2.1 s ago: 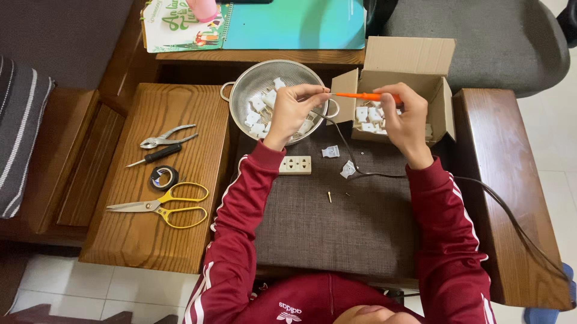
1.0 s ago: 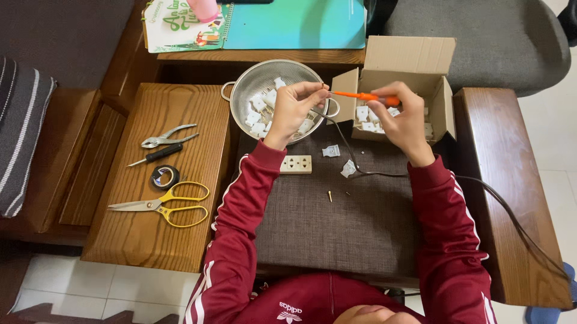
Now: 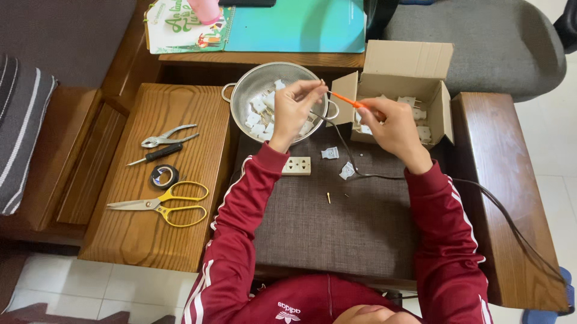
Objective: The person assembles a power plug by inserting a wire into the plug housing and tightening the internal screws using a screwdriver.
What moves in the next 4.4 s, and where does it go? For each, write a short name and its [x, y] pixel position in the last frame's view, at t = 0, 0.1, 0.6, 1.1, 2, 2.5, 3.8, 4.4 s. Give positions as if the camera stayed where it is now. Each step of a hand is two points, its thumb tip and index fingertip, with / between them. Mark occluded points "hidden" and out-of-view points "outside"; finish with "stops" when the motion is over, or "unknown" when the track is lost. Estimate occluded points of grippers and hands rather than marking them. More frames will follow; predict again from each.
orange screwdriver: [357, 104] [348, 119] [299, 191] stops
white plug housing half: [346, 171] [346, 171] [346, 171] [345, 151] [344, 111] [344, 118] [345, 99] [348, 114]
left hand: [326, 89]/[322, 81] [315, 82]/[312, 77] [313, 80]/[310, 73] [318, 84]/[314, 76] [345, 106]/[342, 97] [344, 112]/[352, 111] [341, 104]/[342, 87] [349, 114]/[353, 100]
right hand: [360, 109]/[356, 105] [358, 126]/[356, 119] [306, 190]/[307, 182] [346, 168]/[344, 168] [349, 115]/[344, 117] [346, 114]/[355, 109] [362, 105]/[363, 92] [357, 106]/[356, 102]

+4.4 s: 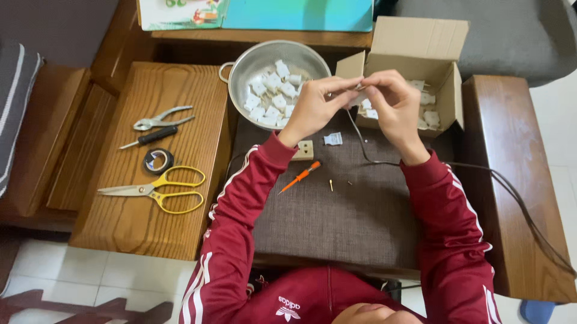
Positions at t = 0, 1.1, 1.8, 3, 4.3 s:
black power cord: [379, 163] [376, 161] [354, 126] [364, 150] [375, 161]
white plug housing half: [357, 92] [352, 98] [323, 64] [326, 72] [339, 80]
brass plug pin: [331, 185] [331, 185] [331, 185] hidden [345, 82]
left hand: [357, 93]/[363, 77] [355, 91]/[358, 80] [319, 62]/[322, 54] [322, 64]/[325, 53] [334, 76]/[338, 70]
right hand: [366, 85]/[365, 80] [359, 86]/[361, 78] [332, 172]/[328, 160] [336, 178]/[330, 180] [345, 84]/[346, 79]

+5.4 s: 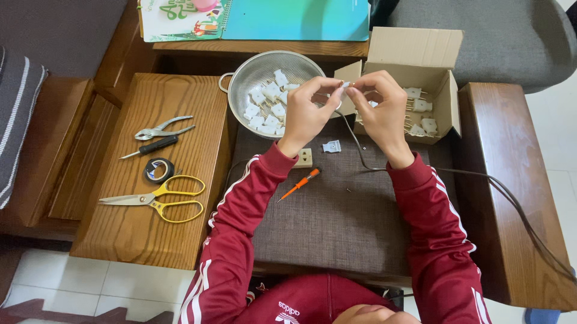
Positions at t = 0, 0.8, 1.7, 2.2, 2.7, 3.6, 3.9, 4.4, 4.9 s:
black power cord: [375, 169] [375, 169] [376, 169] [376, 169] [376, 170] [375, 170] [417, 169] [421, 170] [377, 169]
white plug housing half: [343, 90] [344, 96] [344, 98] [343, 96] [343, 101] [325, 85] [327, 85] [326, 85] [330, 88]
white plug housing half: [332, 147] [332, 147] [332, 147] [332, 147] [332, 147] [332, 147] [328, 148] [337, 125] [353, 87]
brass plug pin: [349, 86] [348, 83] [350, 83] [351, 82] [349, 86] [329, 69] [330, 69] [330, 69] [334, 71]
left hand: [342, 90]/[342, 82] [343, 89]/[345, 80] [345, 91]/[344, 84] [342, 88]/[340, 77] [343, 92]/[342, 77] [322, 75]/[319, 67] [323, 76]/[320, 68] [323, 76]/[320, 69] [326, 79]/[322, 72]
right hand: [348, 87]/[353, 84] [349, 87]/[348, 83] [352, 86]/[347, 82] [353, 85]/[346, 80] [350, 89]/[347, 86] [333, 131]/[330, 131] [335, 149]/[328, 135] [324, 152]/[321, 152] [355, 94]/[356, 81]

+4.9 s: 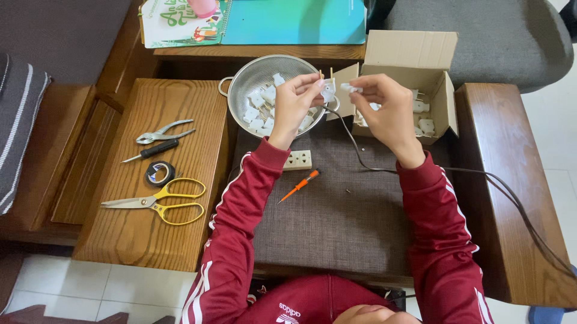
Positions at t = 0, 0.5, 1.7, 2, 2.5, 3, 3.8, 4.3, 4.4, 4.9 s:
white plug housing half: [351, 88] [340, 86] [339, 84] [335, 88] [334, 87] [335, 87] [334, 88] [334, 87] [335, 87] [339, 86]
left hand: [324, 81]/[320, 75] [327, 81]/[324, 76] [326, 80]/[323, 75] [329, 85]/[328, 79] [328, 85]/[326, 79] [328, 86]/[327, 76] [326, 81]/[331, 77] [325, 79]/[329, 76] [328, 79]/[329, 75] [336, 86]/[330, 73]
right hand: [353, 95]/[354, 82] [343, 95]/[346, 87] [338, 98]/[339, 90] [334, 101]/[334, 92] [333, 101]/[333, 92] [335, 100]/[334, 91] [334, 100]/[333, 92] [333, 102]/[332, 93] [333, 101]/[332, 93] [344, 90]/[349, 77]

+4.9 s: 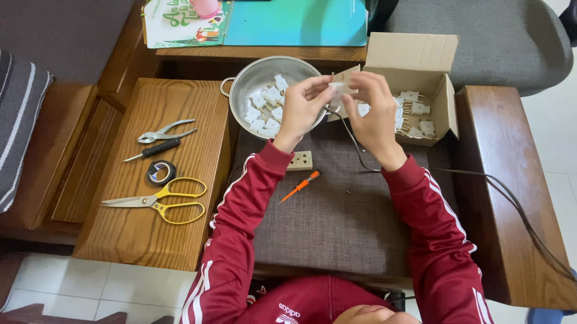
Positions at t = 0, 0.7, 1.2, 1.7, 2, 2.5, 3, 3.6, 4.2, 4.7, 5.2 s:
black power cord: [374, 170] [375, 171] [389, 172] [388, 170] [398, 172] [391, 159] [388, 152] [388, 152] [387, 152] [390, 151] [406, 154]
white plug housing half: [338, 91] [342, 92] [328, 84] [329, 84] [329, 84] [328, 82] [328, 83] [329, 83] [327, 81] [333, 84] [336, 81]
white plug housing half: [341, 87] [342, 90] [328, 81] [330, 80] [330, 80] [329, 79] [329, 80] [330, 80] [327, 77] [333, 80] [336, 78]
left hand: [337, 88]/[332, 74] [345, 100]/[342, 82] [331, 88]/[323, 68] [333, 87]/[325, 67] [334, 86]/[326, 67] [332, 85]/[325, 67] [332, 85]/[325, 67] [333, 87]/[326, 69] [330, 84]/[324, 66] [336, 87]/[328, 67] [336, 90]/[330, 70]
right hand: [346, 91]/[350, 78] [349, 92]/[347, 87] [334, 204]/[332, 182] [345, 200]/[346, 186] [356, 196]/[361, 191] [357, 167]/[357, 164] [359, 156]/[359, 159] [355, 159]/[353, 158] [359, 163]/[358, 161] [349, 154]/[347, 152] [338, 92]/[341, 90]

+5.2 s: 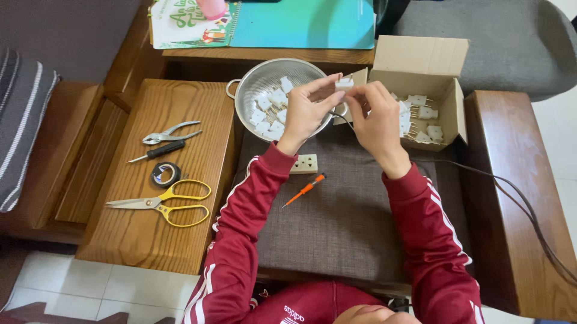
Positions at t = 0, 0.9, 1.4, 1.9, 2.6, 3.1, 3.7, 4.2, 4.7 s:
black power cord: [415, 160] [380, 157] [382, 157] [383, 157] [384, 157] [384, 158] [382, 158] [412, 160] [411, 160]
white plug housing half: [344, 85] [355, 90] [359, 91] [362, 92] [358, 92] [355, 93] [344, 90] [353, 96] [358, 100]
white plug housing half: [344, 82] [356, 88] [359, 89] [363, 90] [359, 90] [357, 91] [346, 88] [355, 93] [360, 96]
brass plug pin: hidden hidden hidden [369, 81] [367, 83] [365, 85] [350, 72] [366, 85] [370, 88]
left hand: [344, 94]/[338, 73] [350, 99]/[350, 77] [355, 98]/[354, 82] [356, 104]/[362, 92] [352, 102]/[357, 91] [352, 104]/[355, 95] [340, 87]/[343, 91] [350, 93]/[352, 95] [354, 97]/[358, 100]
right hand: [346, 96]/[349, 94] [355, 98]/[367, 76] [357, 95]/[358, 87] [360, 96]/[359, 96] [360, 97]/[358, 95] [359, 100]/[356, 95] [366, 89]/[374, 90] [356, 92]/[362, 95] [359, 95]/[370, 97]

